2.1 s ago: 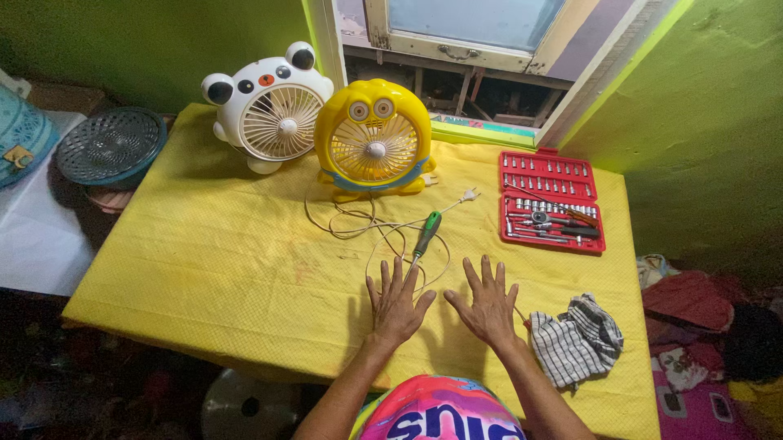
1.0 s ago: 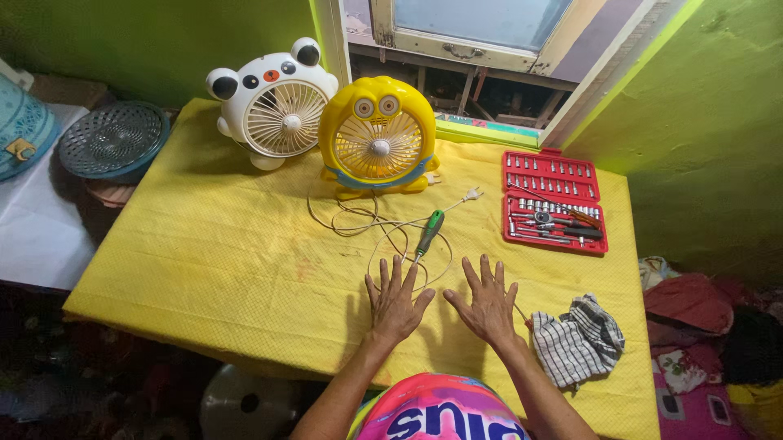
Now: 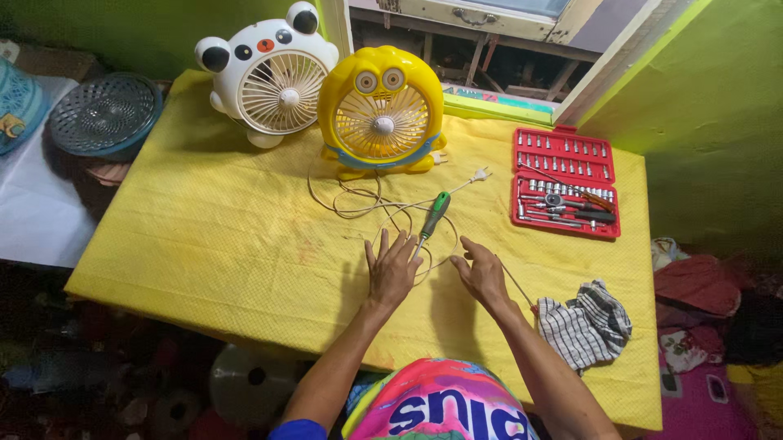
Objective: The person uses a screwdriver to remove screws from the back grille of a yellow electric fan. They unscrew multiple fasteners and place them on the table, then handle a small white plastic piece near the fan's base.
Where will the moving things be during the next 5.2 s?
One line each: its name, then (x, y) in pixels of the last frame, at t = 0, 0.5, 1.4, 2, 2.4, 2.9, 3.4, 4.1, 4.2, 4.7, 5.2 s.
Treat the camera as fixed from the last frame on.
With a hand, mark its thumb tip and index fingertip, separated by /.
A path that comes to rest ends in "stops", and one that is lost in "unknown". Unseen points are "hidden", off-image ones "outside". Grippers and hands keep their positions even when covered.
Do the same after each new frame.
yellow electric fan: (382, 115) (382, 115) (396, 128) (402, 200) (405, 231) (400, 242) (403, 243) (421, 246) stops
green-handled screwdriver: (429, 226) (434, 232) (436, 205) (472, 243) (481, 265) (469, 279) (470, 282) (486, 278) (487, 282) (487, 286) (488, 288)
left hand: (421, 260)/(413, 237) (396, 163)/(382, 132) (403, 135)/(379, 81) (405, 251)/(401, 219) (400, 295)/(408, 280) (407, 306)/(410, 300) (377, 286)/(352, 273) (405, 296)/(406, 285) stops
right hand: (453, 259)/(465, 238) (428, 243)/(442, 216) (432, 209)/(446, 194) (467, 245)/(491, 228) (473, 264)/(485, 240) (461, 281)/(474, 261) (464, 284)/(478, 264) (474, 276)/(489, 263) (479, 284)/(496, 267) (482, 289)/(496, 272) (482, 291)/(496, 273)

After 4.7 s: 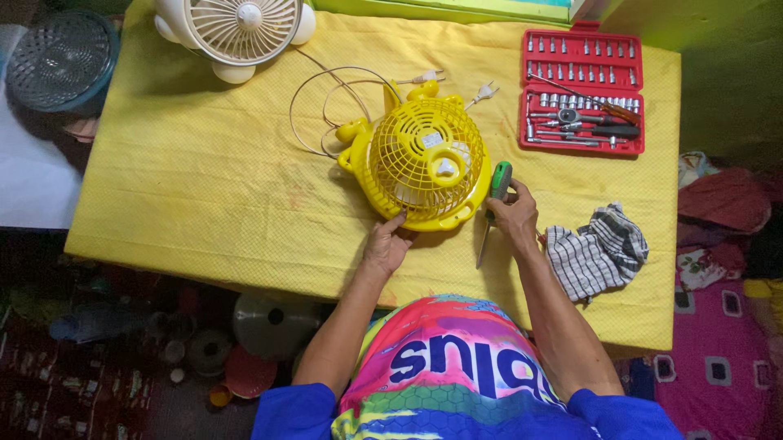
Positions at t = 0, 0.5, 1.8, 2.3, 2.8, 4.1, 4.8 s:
yellow electric fan: (422, 160) (425, 161) (427, 158) (433, 160) (439, 154) (430, 160) (429, 164)
green-handled screwdriver: (495, 196) (496, 198) (498, 188) (506, 194) (497, 202) (480, 211) (491, 207)
small white plastic knob: (447, 167) (447, 167) (446, 141) hidden hidden (509, 169) (510, 167)
left hand: (404, 214)/(403, 200) (406, 212)/(406, 196) (451, 169)/(458, 166) (466, 168)/(467, 162) (501, 185)/(509, 173) (443, 187)/(422, 149) (445, 200)/(417, 153)
right hand: (489, 199)/(505, 180) (490, 202)/(506, 181) (489, 196)/(507, 171) (496, 200)/(512, 177) (490, 206)/(510, 188) (517, 174)/(524, 164) (482, 210)/(511, 170)

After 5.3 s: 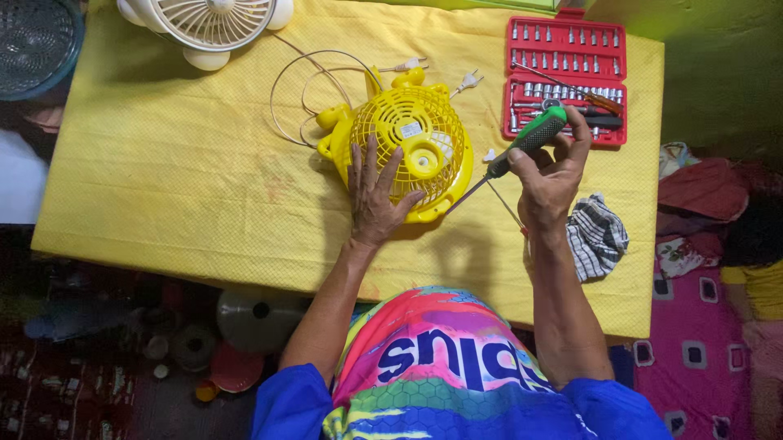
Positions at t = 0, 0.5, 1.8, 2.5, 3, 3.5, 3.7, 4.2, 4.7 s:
green-handled screwdriver: (516, 150) (463, 171) (461, 183) (459, 182) (461, 184) stops
left hand: (422, 197)/(400, 150) (420, 196)/(409, 157) (424, 187)/(424, 166) stops
right hand: (513, 152)/(567, 112) (453, 185)/(488, 144) (452, 201)/(478, 163) (455, 196)/(471, 160) (454, 196)/(465, 164) stops

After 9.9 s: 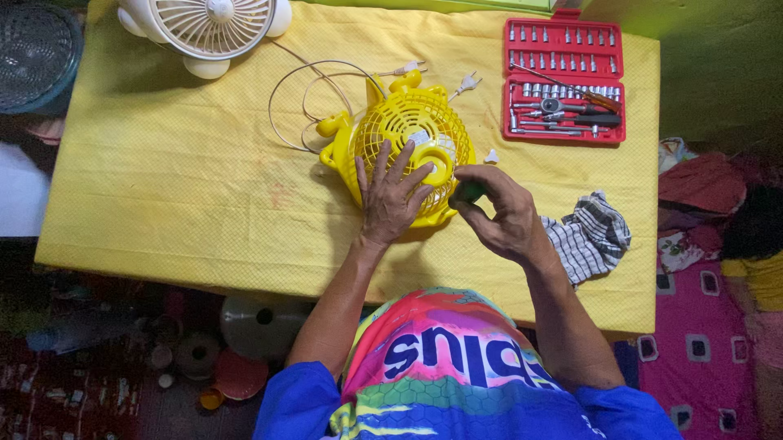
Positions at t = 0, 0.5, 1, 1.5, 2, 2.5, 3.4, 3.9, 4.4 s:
green-handled screwdriver: (467, 192) (470, 190) (470, 192) (468, 191) (469, 193) (475, 187) (480, 178) (487, 179) (486, 180)
left hand: (432, 190)/(431, 169) (431, 189)/(430, 169) (432, 190)/(431, 168) (431, 189)/(430, 169) (432, 190)/(431, 168) (445, 200)/(450, 158) (465, 201)/(461, 150) (467, 203)/(464, 154) (424, 168)/(420, 144)
right hand: (457, 208)/(457, 174) (459, 201)/(463, 167) (465, 202)/(465, 173) (462, 207)/(466, 173) (456, 213)/(465, 179) (462, 202)/(472, 167) (477, 189)/(489, 158) (486, 188)/(495, 159) (491, 187)/(500, 156)

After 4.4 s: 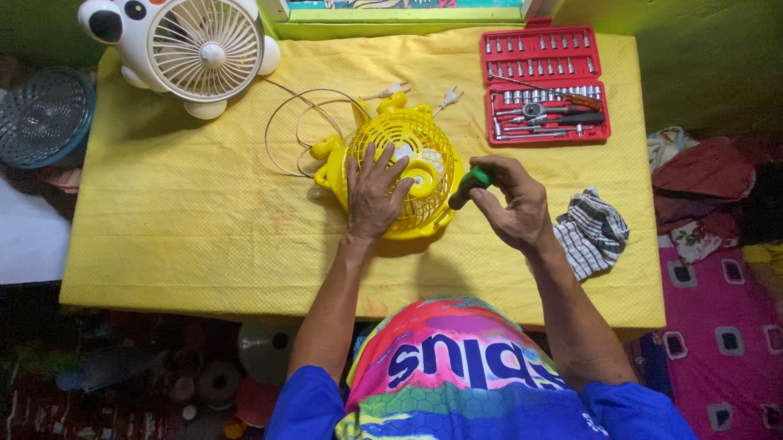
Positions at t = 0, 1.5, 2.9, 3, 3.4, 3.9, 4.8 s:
green-handled screwdriver: (467, 188) (470, 192) (436, 200) (438, 201) (462, 196) (465, 204) (481, 208)
left hand: (411, 183)/(406, 160) (424, 198)/(427, 180) (396, 242)/(395, 226) (398, 242)/(396, 228) (407, 244)/(404, 234) (404, 249)/(401, 234) (400, 248)/(396, 234)
right hand: (473, 195)/(477, 165) (474, 197)/(485, 165) (445, 206)/(451, 163) (451, 208)/(458, 161) (477, 200)/(490, 158) (483, 202)/(496, 174) (509, 202)/(519, 192)

